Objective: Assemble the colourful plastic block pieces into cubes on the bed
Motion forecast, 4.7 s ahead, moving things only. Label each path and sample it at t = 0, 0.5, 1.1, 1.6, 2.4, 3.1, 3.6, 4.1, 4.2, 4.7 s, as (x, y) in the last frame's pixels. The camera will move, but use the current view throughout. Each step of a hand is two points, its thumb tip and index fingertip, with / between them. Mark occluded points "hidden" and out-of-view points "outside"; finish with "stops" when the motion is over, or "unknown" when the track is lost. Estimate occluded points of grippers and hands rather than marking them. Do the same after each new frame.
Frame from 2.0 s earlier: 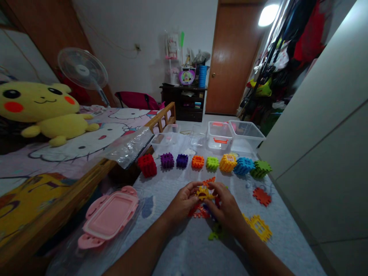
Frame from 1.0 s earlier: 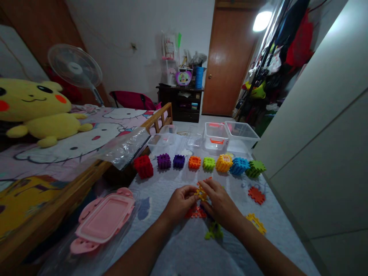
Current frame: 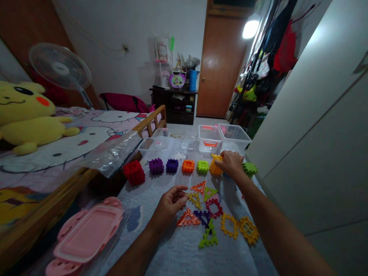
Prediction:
yellow square frame piece: (229, 225) (229, 225) (229, 225) (229, 225) (229, 225) (229, 225) (229, 225) (229, 225) (227, 225) (226, 242)
yellow square window piece: (248, 230) (248, 230) (248, 230) (247, 230) (245, 230) (243, 216) (234, 221) (238, 222) (232, 223) (238, 223)
right hand: (217, 160)/(221, 158) (222, 156)/(226, 154) (237, 211)/(236, 211) (233, 221)/(231, 221) (250, 237)/(243, 223) (245, 223)/(242, 210) (237, 230)/(228, 210) (237, 231)/(229, 210) (230, 235)/(225, 214) (225, 251)/(220, 236)

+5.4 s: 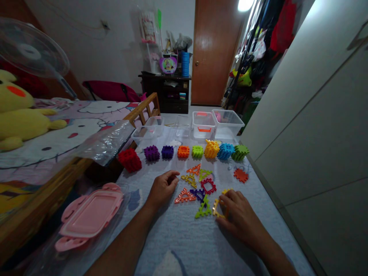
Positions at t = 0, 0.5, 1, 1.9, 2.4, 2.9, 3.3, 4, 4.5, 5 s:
yellow square frame piece: (219, 208) (231, 198) (228, 198) (213, 144) (213, 143) (212, 142) hidden hidden hidden hidden
yellow square window piece: (225, 195) (234, 194) (231, 195) (215, 142) (214, 141) (213, 140) hidden hidden hidden hidden
red square frame piece: (208, 186) (208, 186) (208, 186) (208, 186) (208, 186) (208, 186) (205, 186) (213, 181) (198, 182) (186, 188)
left hand: (179, 179)/(180, 175) (178, 178)/(180, 175) (178, 178)/(179, 175) (178, 178)/(179, 175) (177, 177)/(179, 175) (177, 177)/(179, 175) (177, 178)/(179, 175) (177, 178)/(179, 175) (190, 192)/(188, 173) (188, 195)/(192, 178)
right hand: (219, 216)/(218, 206) (238, 202)/(229, 187) (234, 205)/(224, 194) (215, 149)/(214, 140) (213, 147)/(211, 139) (219, 154)/(215, 151) (212, 193)/(202, 184) (214, 184)/(213, 177) (200, 189)/(196, 177) (195, 188)/(190, 178)

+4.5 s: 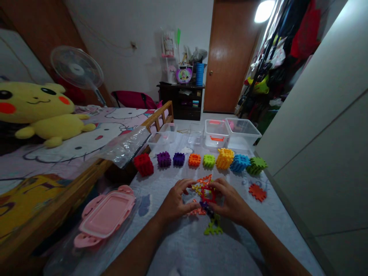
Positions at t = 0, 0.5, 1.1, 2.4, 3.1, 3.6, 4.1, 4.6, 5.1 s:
red square frame piece: (208, 195) (195, 199) (141, 153) (142, 158) hidden hidden hidden hidden hidden
green triangle piece: (214, 227) (214, 227) (214, 227) (214, 227) (214, 227) (213, 230) (217, 197) (220, 188) (219, 188)
left hand: (200, 205)/(198, 184) (197, 208)/(203, 189) (145, 159)/(145, 149) (191, 185)/(197, 181) (188, 182)/(191, 180) stops
right hand: (210, 203)/(206, 189) (205, 201)/(200, 189) (218, 184)/(216, 181) (222, 187)/(218, 180) (222, 186)/(218, 188) (217, 242)/(210, 222) (214, 204)/(216, 201) (221, 194)/(218, 185) (224, 193)/(223, 192)

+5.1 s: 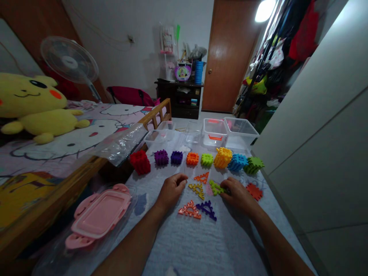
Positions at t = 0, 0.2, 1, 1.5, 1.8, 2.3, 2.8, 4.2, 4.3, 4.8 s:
green triangle piece: (216, 189) (215, 189) (206, 167) (206, 157) (206, 157) (206, 157) hidden hidden hidden hidden
green triangle piece: (216, 187) (216, 187) (206, 166) (207, 156) (207, 156) (206, 156) hidden hidden hidden hidden
orange triangle piece: (202, 178) (202, 178) (202, 178) (202, 178) (202, 178) (200, 179) (207, 183) (205, 180) (205, 181) (194, 161)
yellow triangle piece: (197, 189) (197, 189) (197, 189) (197, 189) (197, 189) (197, 189) (197, 189) (192, 182) stops
left hand: (187, 182)/(189, 180) (187, 181)/(189, 180) (186, 181)/(189, 180) (186, 181)/(190, 180) (186, 182)/(189, 180) (186, 183)/(190, 181) (189, 191)/(194, 185) (185, 187)/(188, 182) (186, 188)/(188, 185) (186, 189)/(186, 189)
right hand: (222, 193)/(220, 191) (223, 193)/(220, 191) (210, 171)/(210, 170) (210, 161)/(210, 162) (208, 162)/(210, 161) (206, 182)/(201, 178) (212, 178)/(208, 176) (211, 185)/(210, 184) (211, 185)/(210, 185) (199, 165)/(198, 167)

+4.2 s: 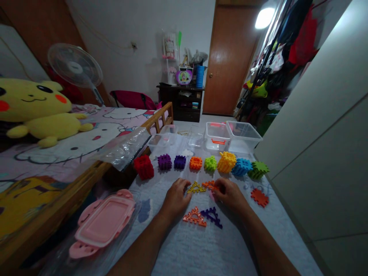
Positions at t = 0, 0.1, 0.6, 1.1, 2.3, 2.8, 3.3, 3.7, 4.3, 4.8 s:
orange triangle piece: (209, 186) (209, 186) (198, 166) (195, 161) (197, 160) hidden hidden hidden hidden hidden
yellow triangle piece: (196, 188) (196, 189) (194, 188) (194, 187) (231, 192) (240, 195) (251, 198) stops
orange triangle piece: (194, 217) (194, 217) (194, 217) (194, 217) (194, 217) (194, 217) (200, 220) (198, 214) (194, 191) (192, 191)
dark purple triangle piece: (212, 216) (212, 216) (212, 216) (212, 216) (212, 216) (212, 216) (211, 214) (212, 207) (215, 202) (215, 202)
left hand: (190, 193)/(192, 188) (190, 194)/(192, 190) (191, 195)/(190, 195) (190, 195)/(190, 195) (193, 194)/(195, 196) (192, 192)/(194, 194) (210, 235)/(214, 212) (194, 219)/(200, 209) (195, 192)/(195, 185) (189, 197)/(186, 196)
right hand: (216, 191)/(214, 190) (216, 191)/(215, 191) (203, 170)/(203, 172) (198, 164)/(197, 164) (234, 193)/(231, 188) (244, 194)/(242, 196) (217, 209)/(214, 205) (214, 212)/(208, 207) (214, 205)/(210, 200) (214, 204)/(210, 199)

